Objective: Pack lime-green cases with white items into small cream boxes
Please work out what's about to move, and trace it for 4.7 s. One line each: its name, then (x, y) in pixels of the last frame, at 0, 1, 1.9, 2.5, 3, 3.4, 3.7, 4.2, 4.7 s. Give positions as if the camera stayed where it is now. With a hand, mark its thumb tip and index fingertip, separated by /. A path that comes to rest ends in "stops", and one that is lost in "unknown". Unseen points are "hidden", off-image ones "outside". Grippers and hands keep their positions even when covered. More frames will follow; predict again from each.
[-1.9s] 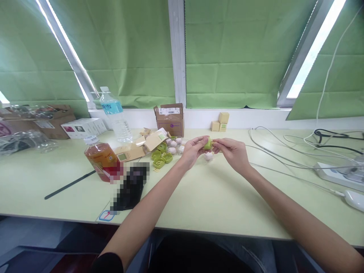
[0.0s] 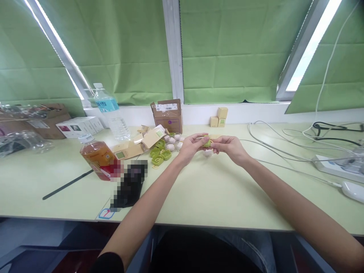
left hand: (210, 138)/(208, 135) (207, 135)/(206, 141) (207, 136)/(207, 142) (199, 131)/(206, 141) (207, 135)/(208, 145) (206, 142)/(206, 146) (192, 135)/(192, 137) (167, 137)/(168, 138) (161, 136)/(159, 134)
right hand: (211, 145)/(212, 146) (210, 142)/(209, 141) (211, 142)/(210, 142) (206, 146)/(204, 141) (207, 148)/(206, 136) (208, 148)/(205, 136) (212, 146)/(207, 134) (204, 148)/(206, 142) (203, 151)/(205, 144)

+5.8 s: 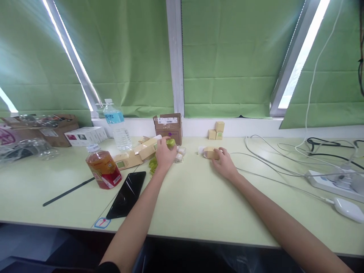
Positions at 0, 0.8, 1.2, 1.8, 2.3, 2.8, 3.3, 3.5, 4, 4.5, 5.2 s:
lime-green case: (171, 143) (193, 159) (187, 154) (161, 182) stops
white item in clear tray: hidden hidden (188, 164) hidden hidden (180, 160) stops
small cream box with green label: (211, 153) (211, 154) (210, 153) (200, 156) (204, 155) (209, 158) (210, 159) (210, 161) (209, 161) stops
left hand: (175, 146)/(171, 140) (193, 164)/(192, 158) (188, 156)/(183, 153) (197, 156)/(196, 153) (203, 164)/(201, 168) (209, 166)/(209, 146) (208, 159)/(207, 153) (210, 160)/(207, 154) (208, 162)/(206, 155) (212, 165)/(205, 154) (207, 163)/(205, 156)
right hand: (214, 159)/(214, 151) (214, 161)/(213, 151) (213, 161)/(213, 151) (203, 163)/(201, 151) (208, 160)/(208, 154) (206, 158)/(204, 140) (206, 163)/(206, 155) (207, 163)/(205, 157) (205, 166)/(205, 154) (206, 166)/(203, 154) (209, 163)/(205, 157)

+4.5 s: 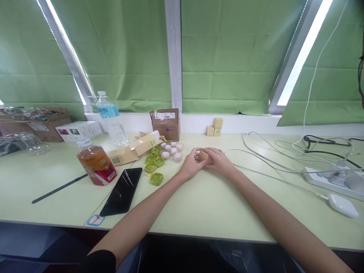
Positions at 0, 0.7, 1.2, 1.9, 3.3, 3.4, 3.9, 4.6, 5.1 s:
left hand: (210, 161)/(203, 150) (205, 159)/(203, 152) (205, 159)/(204, 154) (204, 162)/(202, 154) (204, 161)/(201, 155) (203, 161)/(201, 155) (201, 162)/(201, 156) (203, 158)/(201, 155) (203, 156)/(204, 154)

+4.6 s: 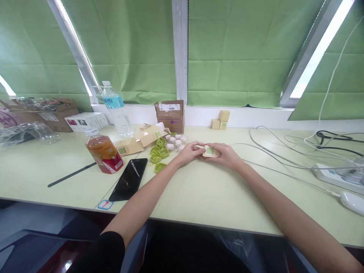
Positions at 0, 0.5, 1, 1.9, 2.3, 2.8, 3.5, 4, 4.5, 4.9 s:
small cream box with green label: (210, 151) (210, 151) (210, 150) (214, 147) (213, 149) (214, 148) (207, 149) (157, 118) (146, 134) (146, 134)
left hand: (208, 151)/(206, 147) (208, 149)/(209, 147) (206, 148)/(209, 146) (197, 147)/(202, 146) (202, 155)/(206, 152) (209, 150)/(211, 146) (204, 149)/(203, 151) (153, 131)/(153, 117) (227, 171)/(230, 156) (217, 146)/(216, 150)
right hand: (207, 159)/(204, 146) (207, 159)/(204, 146) (207, 157)/(205, 145) (211, 153)/(212, 144) (210, 156)/(210, 145) (210, 154)/(211, 144) (208, 152)/(207, 151) (218, 147)/(215, 143) (219, 149)/(215, 144) (224, 132)/(221, 131)

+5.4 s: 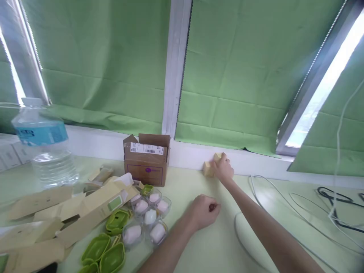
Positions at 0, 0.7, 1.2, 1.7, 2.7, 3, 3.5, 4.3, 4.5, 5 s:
small cream box with green label: (218, 159) (220, 198) (220, 208) (212, 216) (217, 221) (217, 223) (219, 225) (227, 225) stops
left hand: (217, 206)/(212, 216) (220, 198)/(220, 192) (224, 217)/(224, 197) (213, 223)/(212, 203) (212, 228)/(216, 206) (212, 227)/(216, 205) (210, 228)/(217, 206) (202, 208)/(208, 199) (205, 221)/(218, 222) (212, 216)/(216, 215)
right hand: (213, 160)/(221, 155) (224, 211)/(223, 192) (231, 218)/(218, 197) (220, 231)/(209, 206) (217, 229)/(209, 209) (216, 228)/(209, 211) (215, 229)/(209, 210) (214, 222)/(215, 205) (216, 223)/(216, 204) (220, 224)/(216, 204)

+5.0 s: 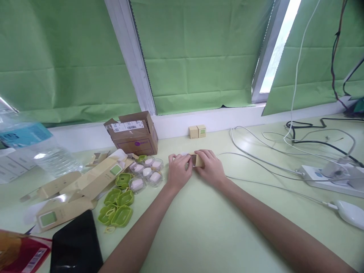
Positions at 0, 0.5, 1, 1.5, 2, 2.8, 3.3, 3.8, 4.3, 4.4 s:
small cream box with green label: (197, 161) (198, 161) (206, 153) (198, 146) stops
lime-green case: hidden hidden (178, 155) (190, 161) (189, 161) (194, 158) (199, 155) (200, 158) (197, 153) (196, 155)
left hand: (191, 160)/(195, 160) (192, 160)/(192, 163) (174, 150)/(172, 154) (190, 156)/(188, 158) (189, 154)/(189, 157) (201, 167)/(194, 154) (201, 169)/(196, 158) (202, 167)/(197, 155) (198, 163)/(195, 151) (199, 164)/(193, 151)
right hand: (199, 164)/(195, 153) (198, 164)/(193, 154) (203, 150)/(209, 144) (195, 163)/(191, 156) (192, 165)/(189, 156) (196, 158)/(198, 157) (205, 152)/(203, 154) (205, 153)/(203, 156) (198, 158)/(196, 147) (199, 158)/(194, 149)

